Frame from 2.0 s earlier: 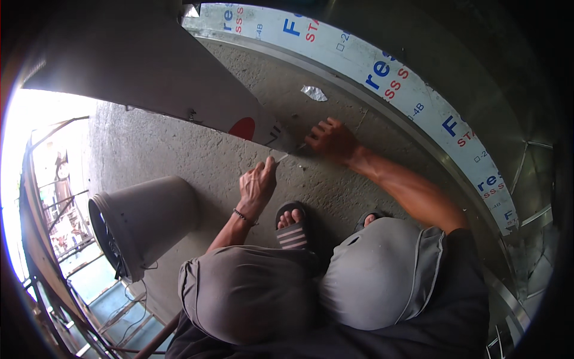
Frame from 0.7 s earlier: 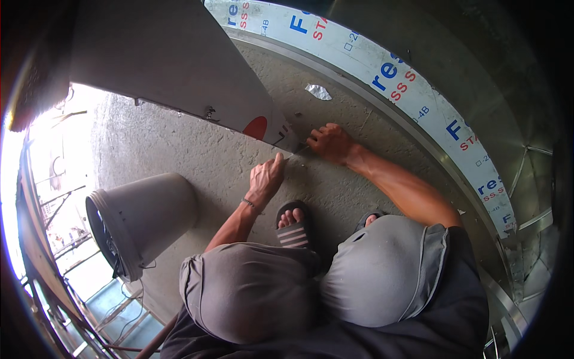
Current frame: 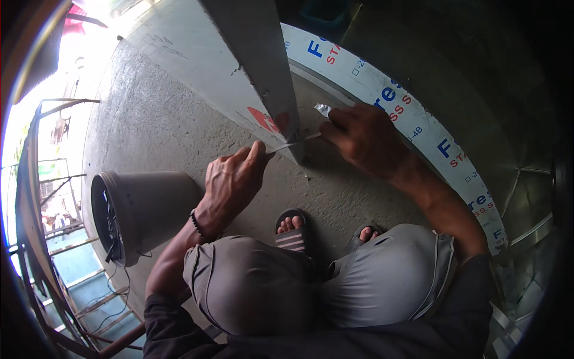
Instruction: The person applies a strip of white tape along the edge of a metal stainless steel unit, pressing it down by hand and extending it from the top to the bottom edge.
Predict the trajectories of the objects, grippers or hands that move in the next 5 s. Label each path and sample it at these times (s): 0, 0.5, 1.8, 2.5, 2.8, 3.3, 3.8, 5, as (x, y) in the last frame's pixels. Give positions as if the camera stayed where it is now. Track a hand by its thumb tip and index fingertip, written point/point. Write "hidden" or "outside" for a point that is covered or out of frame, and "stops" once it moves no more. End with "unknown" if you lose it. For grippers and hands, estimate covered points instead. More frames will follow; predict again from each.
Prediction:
thin flat metal strip: (294, 143) (294, 145) (299, 165) (297, 166) (297, 166) (296, 166) (297, 167) (183, 129)
left hand: (264, 157)/(253, 160) (270, 158)/(260, 159) (286, 175)/(280, 173) (265, 182)/(261, 180) (264, 183)/(260, 181) (262, 178)/(257, 178) (264, 179)/(258, 179) (189, 144)/(203, 152)
right hand: (333, 136)/(328, 130) (333, 137)/(327, 134) (319, 161)/(321, 156) (334, 160)/(341, 156) (333, 157)/(340, 154) (330, 159)/(337, 156) (333, 160)/(339, 157) (375, 144)/(372, 125)

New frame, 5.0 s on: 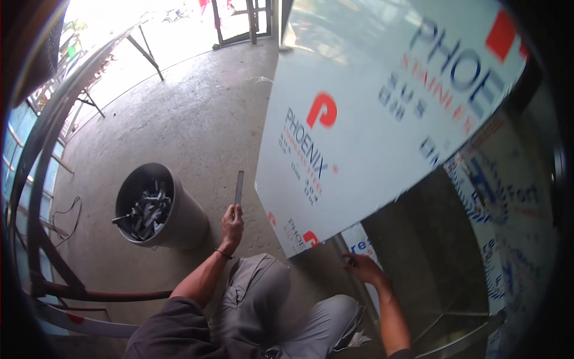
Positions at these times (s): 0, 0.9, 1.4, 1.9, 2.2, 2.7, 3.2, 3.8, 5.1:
thin flat metal strip: (239, 192) (189, 101) outside hidden hidden hidden hidden hidden hidden
left hand: (238, 204)/(240, 215) (177, 119)/(190, 153) outside unknown
right hand: (342, 266)/(344, 256) (438, 342)/(412, 257) unknown

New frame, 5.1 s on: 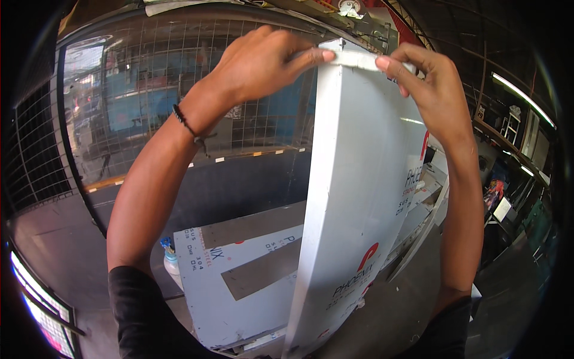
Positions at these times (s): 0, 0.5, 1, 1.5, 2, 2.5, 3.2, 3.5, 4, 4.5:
thin flat metal strip: (355, 60) (357, 74) (361, 73) (349, 136) (350, 186) (350, 170) (324, 267) (332, 246) (324, 269) (312, 310)
left hand: (331, 65)/(305, 61) (330, 74)/(302, 73) (334, 74)/(304, 77) (321, 138)/(293, 135) (323, 189)/(296, 184) (322, 175)/(300, 161) (308, 270)/(286, 259) (313, 249)/(286, 243) (304, 273)/(281, 267) (296, 312)/(279, 309)
right hand: (376, 66)/(385, 71) (378, 76)/(390, 86) (382, 79)/(393, 87) (372, 141)/(386, 149) (372, 189)/(381, 196) (372, 174)/(384, 180) (343, 268)/(356, 272) (354, 247)/(367, 251) (341, 272)/(353, 273) (324, 310)/(333, 311)

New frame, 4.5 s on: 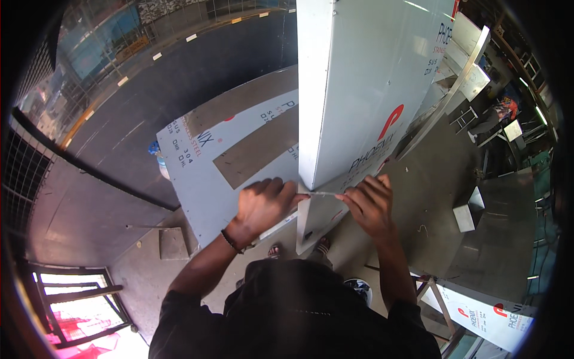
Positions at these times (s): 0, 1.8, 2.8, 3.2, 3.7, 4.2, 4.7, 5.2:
thin flat metal strip: (324, 193) (322, 231) (332, 205) (340, 200) (341, 181) (341, 182) (345, 179) (346, 177)
left hand: (305, 197)/(284, 195) (303, 234)/(290, 230) (299, 206)/(288, 203) (305, 199)/(296, 194) (302, 193)/(293, 182) (301, 191)/(288, 182) (303, 184)/(293, 171) (302, 181)/(293, 168)
right hand: (339, 194)/(350, 195) (343, 229)/(351, 227) (362, 204)/(370, 206) (372, 203)/(379, 206) (381, 179)/(387, 175) (384, 182)/(388, 176) (387, 187)/(394, 180) (381, 183)/(391, 177)

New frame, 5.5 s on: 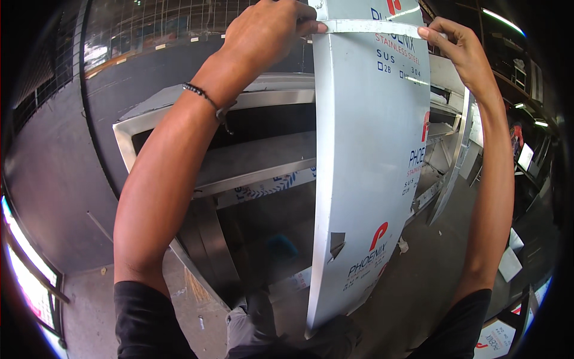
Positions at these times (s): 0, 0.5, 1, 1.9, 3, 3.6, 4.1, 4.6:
thin flat metal strip: (373, 26) (375, 55) (377, 74) (379, 95) (375, 120) (369, 116) (368, 127) (366, 167)
left hand: (320, 27)/(309, 29) (322, 56)/(312, 48) (327, 76)/(316, 61) (328, 100)/(317, 92) (321, 121)/(305, 120) (316, 119)/(300, 120) (313, 131)/(302, 132) (315, 172)/(303, 171)
right hand: (421, 34)/(434, 47) (421, 61)/(430, 69) (423, 75)/(432, 85) (424, 97)/(434, 107) (420, 124)/(430, 133) (416, 118)/(424, 129) (415, 129)/(424, 137) (412, 165)/(420, 168)

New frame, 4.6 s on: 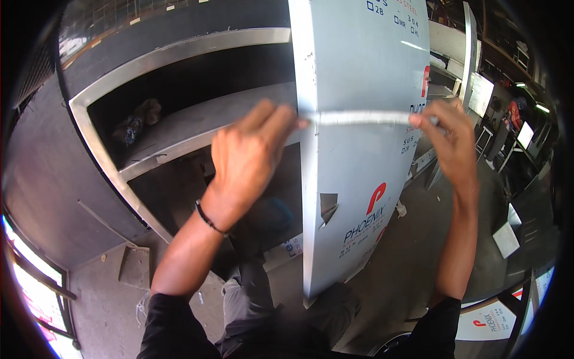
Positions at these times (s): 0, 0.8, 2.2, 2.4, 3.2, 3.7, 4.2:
thin flat metal strip: (359, 118) (351, 137) (337, 210) (332, 240) (329, 251) (326, 267) (323, 281)
left hand: (298, 124)/(283, 123) (287, 140)/(280, 137) (290, 211)/(281, 204) (293, 244)/(285, 237) (292, 252)/(286, 245) (293, 268)/(288, 264) (296, 283)/(289, 280)
right hand: (414, 118)/(423, 122) (407, 141)/(417, 145) (379, 216)/(393, 218) (366, 241)/(380, 242) (360, 256)/(376, 255) (354, 270)/(369, 272) (348, 282)/(360, 284)

